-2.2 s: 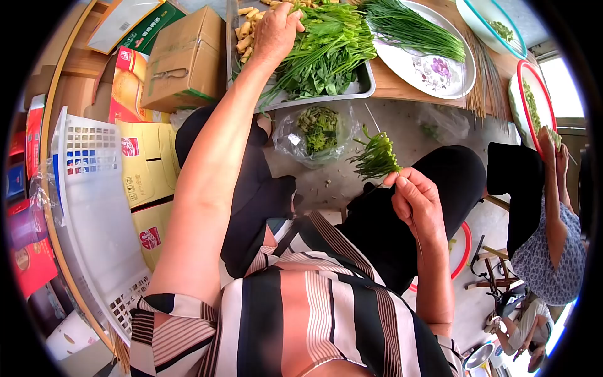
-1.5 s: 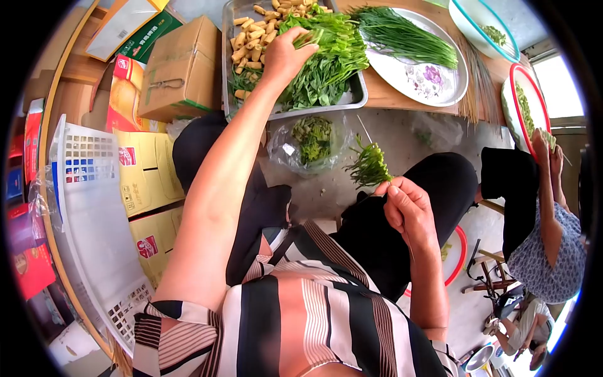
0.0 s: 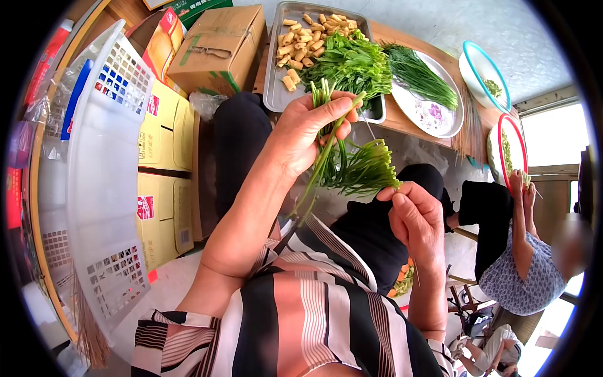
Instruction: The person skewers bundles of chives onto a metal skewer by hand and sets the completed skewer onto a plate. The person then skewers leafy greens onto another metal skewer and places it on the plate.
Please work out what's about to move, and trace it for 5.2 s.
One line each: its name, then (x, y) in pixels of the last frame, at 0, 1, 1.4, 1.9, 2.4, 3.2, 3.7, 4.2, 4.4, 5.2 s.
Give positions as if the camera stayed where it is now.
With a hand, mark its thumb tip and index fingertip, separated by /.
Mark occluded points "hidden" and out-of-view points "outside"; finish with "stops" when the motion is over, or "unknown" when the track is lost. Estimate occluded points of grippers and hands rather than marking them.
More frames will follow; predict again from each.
metal skewer threaded with chives: (371, 168) (384, 172) (392, 170) (401, 167) (393, 163) (383, 171) (377, 176) (378, 176) (381, 159) (400, 120)
handful of loose chives: (323, 127) (282, 110) (329, 62) (314, 80) (318, 125) (324, 145) (324, 144) (327, 144) (330, 130) (329, 152)
left hand: (347, 102)/(354, 102) (307, 83)/(312, 86) (340, 67)/(336, 65) (336, 58)/(332, 56) (356, 87)/(356, 82) (360, 101)/(364, 105) (363, 104)/(362, 108) (370, 120)/(370, 122) (371, 128)/(368, 124) (355, 142)/(362, 141)
right hand: (398, 195)/(382, 198) (412, 194)/(398, 198) unknown

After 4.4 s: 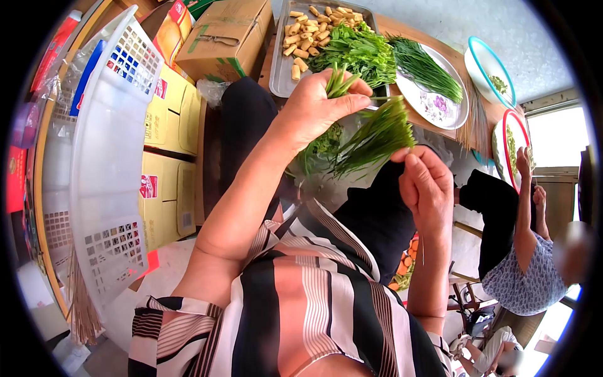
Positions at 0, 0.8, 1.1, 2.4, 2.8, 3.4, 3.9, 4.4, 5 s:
metal skewer threaded with chives: (383, 134) (400, 97) (395, 99) (364, 148) (365, 149) (397, 113) (392, 100) (404, 103) (396, 116)
handful of loose chives: (332, 104) (331, 127) (333, 112) (318, 123) (319, 123) (354, 122) (359, 146) (324, 130) (338, 137)
left hand: (371, 102)/(369, 100) (356, 117)/(364, 118) (362, 119)/(364, 115) (344, 89)/(345, 86) (345, 93)/(347, 90) (381, 133)/(378, 138) (390, 141)/(390, 152) (335, 85)/(341, 87) (367, 104)/(369, 103)
right hand: (410, 156)/(394, 159) (409, 120)/(407, 122) (398, 126)/(396, 125) (391, 176)/(377, 175) (391, 178)/(377, 178) (405, 141)/(401, 136) (401, 137)/(398, 132) (410, 132)/(408, 131) (416, 146)/(401, 145)

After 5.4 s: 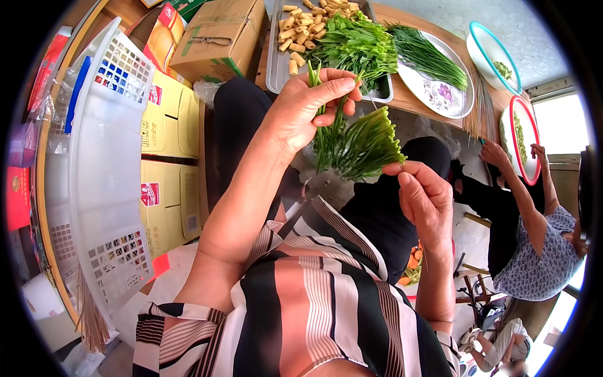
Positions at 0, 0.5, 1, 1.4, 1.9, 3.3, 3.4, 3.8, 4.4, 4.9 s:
metal skewer threaded with chives: (373, 143) (373, 145) (374, 145) (374, 146) (374, 148) (371, 146) (371, 145) (369, 146) (396, 93) (387, 94)
handful of loose chives: (325, 121) (325, 121) (325, 121) (324, 122) (323, 122) (319, 125) (318, 126) (318, 126) (343, 141) (346, 146)
left hand: (351, 81)/(355, 83) (351, 81)/(354, 83) (352, 81)/(354, 84) (353, 85)/(357, 90) (348, 80)/(352, 81) (347, 82)/(350, 79) (346, 83)/(350, 81) (350, 92)/(355, 90) (386, 146)/(384, 147) (386, 136)/(390, 149)

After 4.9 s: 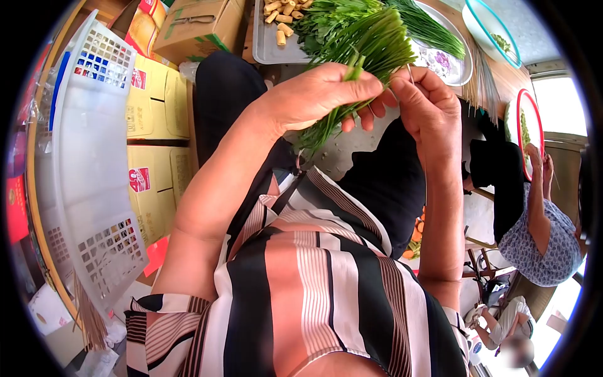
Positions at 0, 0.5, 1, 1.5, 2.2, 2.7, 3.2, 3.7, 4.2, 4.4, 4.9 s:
metal skewer threaded with chives: (380, 47) (399, 48) (367, 94) (368, 93) (368, 95) (367, 85) (381, 42) (382, 72) (360, 97) stops
handful of loose chives: (339, 104) (331, 95) (310, 64) (312, 75) (308, 77) (320, 55) (365, 86) (317, 89) (314, 67) (311, 72) (313, 73)
left hand: (382, 89)/(388, 106) (373, 69)/(376, 74) (342, 34)/(350, 41) (336, 31)/(345, 38) (338, 33)/(346, 40) (349, 46)/(350, 51) (386, 90)/(378, 86) (342, 42)/(349, 47) (335, 29)/(343, 38) stops
right hand: (396, 80)/(394, 79) (418, 83)/(405, 83) (404, 128)/(387, 127) (404, 129)/(385, 128) (404, 130)/(387, 129) (399, 111)/(385, 115) (392, 80)/(391, 78) (413, 106)/(396, 107) (399, 134)/(382, 130) stops

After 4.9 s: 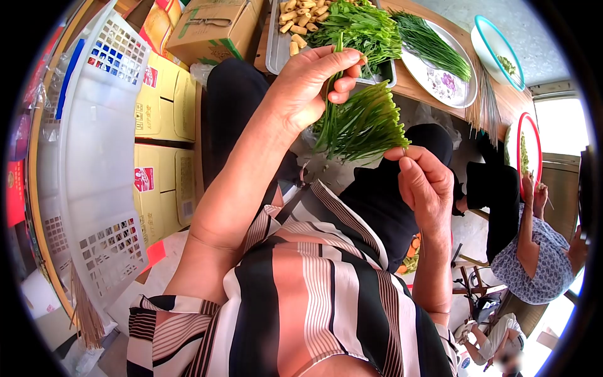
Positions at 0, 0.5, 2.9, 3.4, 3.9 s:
handful of loose chives: (331, 94) (333, 97) (319, 96) stops
left hand: (356, 53)/(362, 62) (360, 54)/(363, 64) (340, 54)/(344, 55) stops

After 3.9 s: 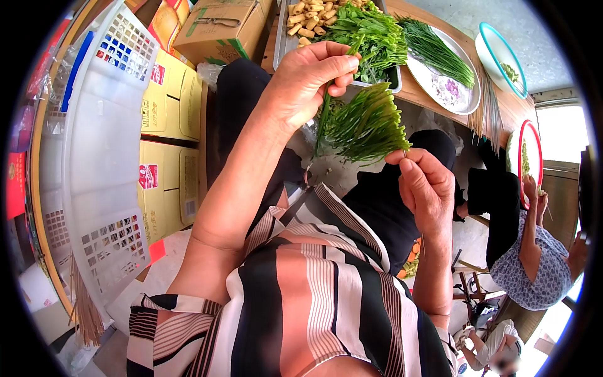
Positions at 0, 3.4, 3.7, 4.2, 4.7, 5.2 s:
metal skewer threaded with chives: (376, 123) (379, 122) (381, 119) (384, 112) stops
left hand: (353, 60)/(356, 58) (359, 61)/(370, 65) (361, 60)/(371, 63) (385, 74)/(392, 67) (402, 89)/(409, 78) (402, 95)/(408, 84)
right hand: (405, 161)/(390, 159) (410, 162)/(393, 160) (411, 160)/(394, 158) (430, 150)/(406, 153) (438, 157)/(416, 160) (437, 153)/(416, 159)

